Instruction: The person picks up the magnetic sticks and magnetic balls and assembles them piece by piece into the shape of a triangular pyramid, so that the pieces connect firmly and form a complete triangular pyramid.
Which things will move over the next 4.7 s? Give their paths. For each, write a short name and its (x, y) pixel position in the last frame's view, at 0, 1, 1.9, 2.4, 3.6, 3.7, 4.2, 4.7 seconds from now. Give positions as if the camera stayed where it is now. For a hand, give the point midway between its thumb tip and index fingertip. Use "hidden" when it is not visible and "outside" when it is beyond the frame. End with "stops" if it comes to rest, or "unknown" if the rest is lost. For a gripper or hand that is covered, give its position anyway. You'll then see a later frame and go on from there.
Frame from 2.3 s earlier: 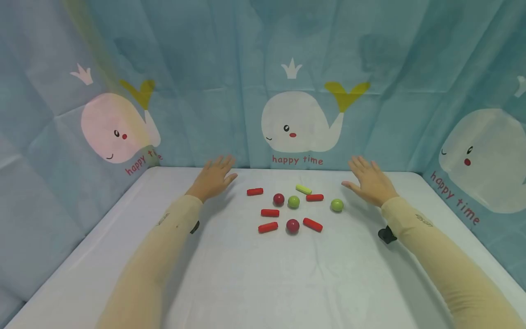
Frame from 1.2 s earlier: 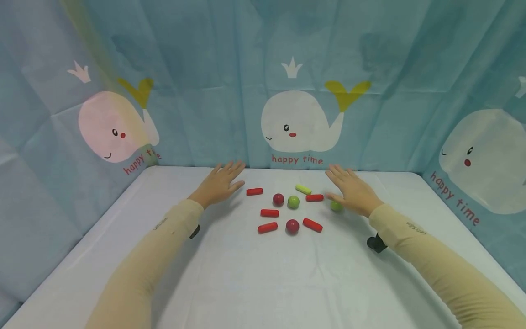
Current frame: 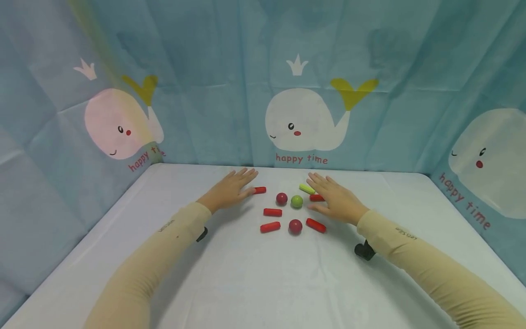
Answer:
red magnetic stick: (259, 190) (259, 190) (260, 190) (259, 192) (261, 201) (262, 202) (267, 196) (276, 198)
left hand: (251, 183) (252, 184) (250, 190) (250, 193) (250, 202) (252, 202) (256, 196) (265, 198)
right hand: (303, 195) (299, 193) (291, 199) (294, 203) stops

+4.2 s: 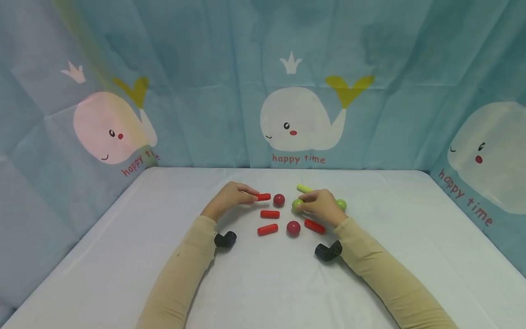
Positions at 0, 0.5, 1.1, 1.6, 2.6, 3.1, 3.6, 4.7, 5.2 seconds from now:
red magnetic stick: (263, 197) (272, 199) (277, 202) (279, 203) (288, 194) (292, 192) (290, 194) (286, 198) (285, 199)
green magnetic ball: (298, 206) (295, 203) (293, 206) (293, 204) (303, 198) (307, 195) (306, 198) (301, 200) (300, 201)
red magnetic ball: (279, 200) (279, 200) (279, 200) (279, 200) (279, 200) (278, 200) (263, 203) (263, 197) (267, 198)
left hand: (252, 198) (262, 199) (268, 202) (270, 202) (271, 195) (276, 201) (261, 203) (259, 197) (263, 197)
right hand: (293, 204) (292, 202) (288, 204) (288, 202) (299, 196) (303, 195) (301, 196) (296, 199) (295, 199)

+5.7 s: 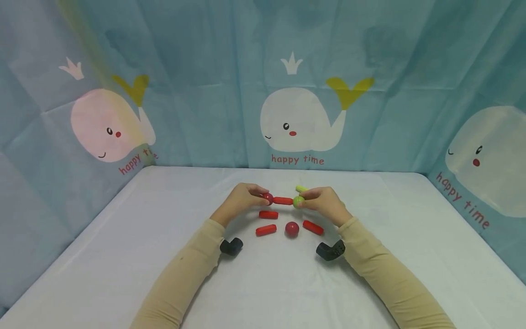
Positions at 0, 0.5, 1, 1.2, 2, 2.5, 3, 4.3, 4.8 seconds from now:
red magnetic stick: (283, 200) (283, 198) (286, 200) (287, 201) (288, 206) (292, 204) stops
green magnetic ball: (298, 202) (298, 201) (301, 205) (302, 207) (305, 215) stops
red magnetic ball: (268, 199) (269, 194) (271, 196) (273, 197) (277, 198) (279, 196) (282, 194) stops
red magnetic stick: (268, 215) (268, 215) (268, 215) (268, 215) (268, 215) (268, 215) (270, 215) (270, 199) (271, 198)
left hand: (265, 199) (264, 194) (268, 195) (269, 196) (272, 197) (264, 203) (263, 213) (262, 203) (263, 199)

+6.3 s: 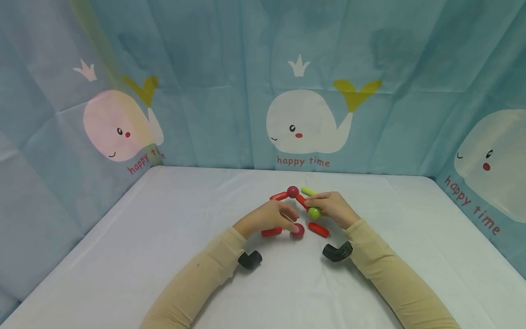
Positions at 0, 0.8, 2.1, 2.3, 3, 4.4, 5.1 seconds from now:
red magnetic ball: (298, 230) (288, 218) (265, 205) stops
left hand: (295, 225) (286, 218) (260, 203) (258, 205) (258, 207) (252, 213) (262, 229)

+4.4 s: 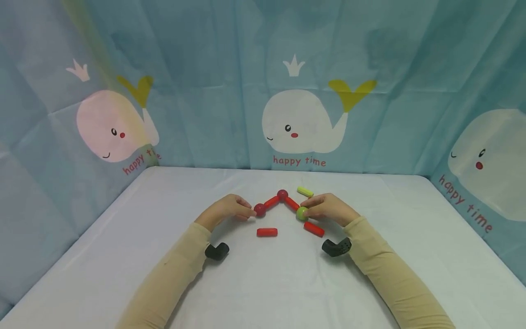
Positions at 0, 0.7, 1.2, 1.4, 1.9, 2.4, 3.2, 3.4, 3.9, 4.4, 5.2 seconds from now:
red magnetic stick: (267, 232) (267, 232) (271, 232) (272, 232) (280, 226) (286, 217) stops
left hand: (247, 213) (258, 229) (262, 233) (264, 232) (271, 228) (278, 220) (270, 204) (253, 197) (254, 209) (258, 211) (260, 215)

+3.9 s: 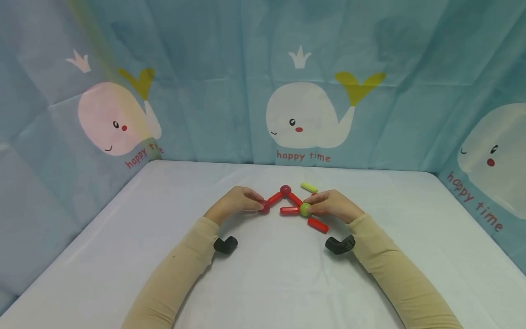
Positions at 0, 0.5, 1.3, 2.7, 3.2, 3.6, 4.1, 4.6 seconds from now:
red magnetic stick: (318, 225) (318, 225) (318, 225) (318, 225) (318, 225) (318, 226) (317, 226) (310, 215)
right hand: (300, 207) (300, 208) (298, 209) (299, 208) (309, 216) (311, 223) (313, 227) (305, 215)

